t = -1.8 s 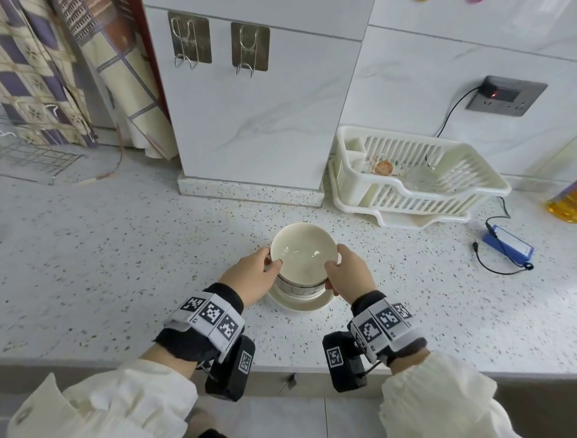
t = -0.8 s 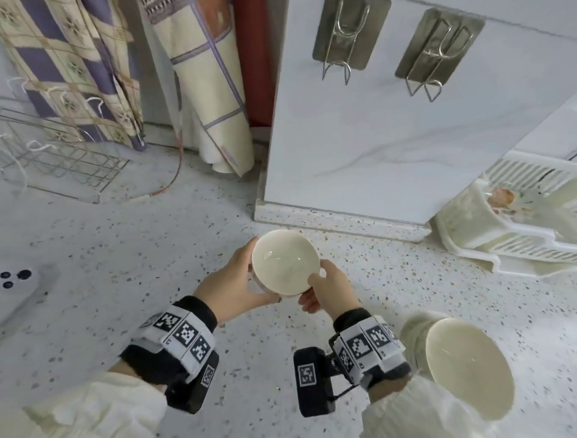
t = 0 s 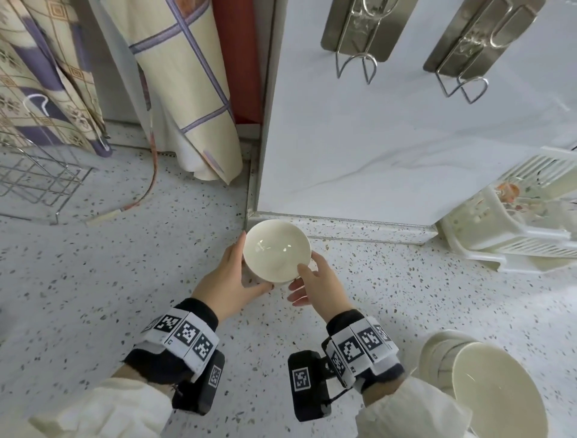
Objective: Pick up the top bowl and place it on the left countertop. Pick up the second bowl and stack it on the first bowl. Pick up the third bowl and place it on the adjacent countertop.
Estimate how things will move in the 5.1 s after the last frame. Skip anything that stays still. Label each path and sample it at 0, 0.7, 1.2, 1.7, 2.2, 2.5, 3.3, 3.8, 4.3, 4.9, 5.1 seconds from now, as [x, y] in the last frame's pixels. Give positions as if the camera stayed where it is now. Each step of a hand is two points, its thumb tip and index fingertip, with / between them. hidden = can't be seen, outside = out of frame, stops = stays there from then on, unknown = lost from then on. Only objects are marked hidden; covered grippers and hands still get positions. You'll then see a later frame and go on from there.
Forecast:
cream bowl with grid pattern: [277, 251] [281, 274] stops
cream bowl with grid pattern: [496, 396] [496, 396] [481, 386] [489, 375] [319, 268] [283, 241] [279, 243] stops
small white bowl: hidden hidden hidden [484, 396] [484, 396] [484, 396] [484, 396] [484, 396] [465, 382] [393, 270] [365, 264]
left hand: [277, 284]/[247, 228] [397, 352]/[404, 332] [481, 410]/[460, 361] [467, 391]/[458, 349] [290, 266]/[292, 243] [253, 240]/[260, 233] [254, 251]/[244, 230] [400, 324]/[398, 310] [441, 364]/[434, 337] [420, 301]/[385, 250] [391, 298]/[357, 249]
right hand: [300, 265]/[304, 247] [534, 370]/[514, 360] [524, 395]/[498, 370] [550, 388]/[527, 342] [359, 282]/[348, 251] [315, 256]/[311, 230] [321, 262]/[323, 241] [495, 334]/[479, 322] [513, 375]/[486, 345] [437, 274]/[415, 261] [405, 267]/[389, 259]

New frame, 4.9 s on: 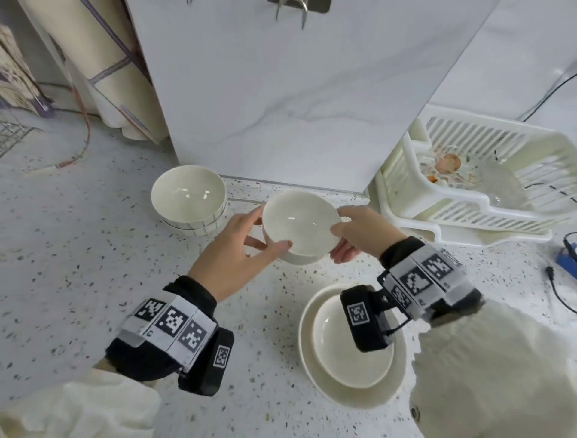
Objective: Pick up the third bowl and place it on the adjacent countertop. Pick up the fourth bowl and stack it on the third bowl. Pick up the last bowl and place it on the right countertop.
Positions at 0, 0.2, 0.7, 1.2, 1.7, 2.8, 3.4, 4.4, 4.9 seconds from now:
small white bowl: [301, 226] [283, 222] [271, 213] [272, 210] [266, 220] stops
small white bowl: [352, 345] [352, 345] [352, 345] [352, 345] [352, 345] [361, 321] [285, 204] [272, 203] [271, 204]
left hand: [290, 241]/[274, 198] [281, 246]/[262, 202] [269, 241]/[251, 195] [262, 238]/[248, 199] [294, 294]/[295, 272] [290, 302]/[295, 280] [250, 223]/[249, 210] [256, 215]/[255, 208] [289, 289]/[297, 282]
right hand: [337, 227]/[325, 218] [314, 224]/[308, 219] [304, 221]/[298, 210] [312, 217]/[304, 213] [378, 289]/[368, 291] [398, 303]/[384, 290] [317, 217]/[315, 206] [302, 213]/[303, 215] [390, 280]/[379, 274]

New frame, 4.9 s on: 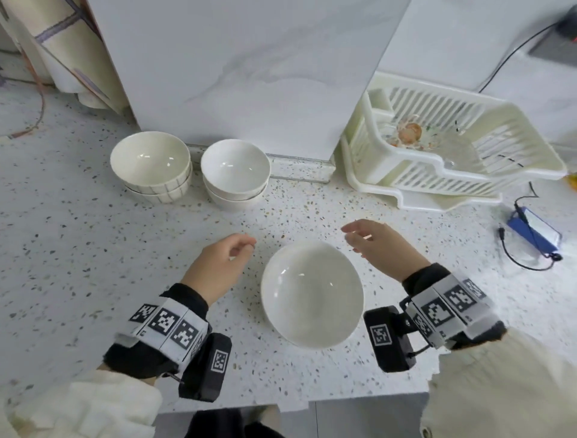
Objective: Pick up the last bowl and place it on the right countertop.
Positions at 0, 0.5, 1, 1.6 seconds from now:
large white bowl: [312, 294] [313, 291] [321, 215] [316, 186]
left hand: [251, 244]/[260, 240] [276, 268]/[277, 252] [306, 234]/[289, 209] [301, 202]/[286, 184]
right hand: [347, 233]/[339, 230] [355, 283]/[343, 287] [355, 234]/[342, 230] [349, 203]/[338, 200]

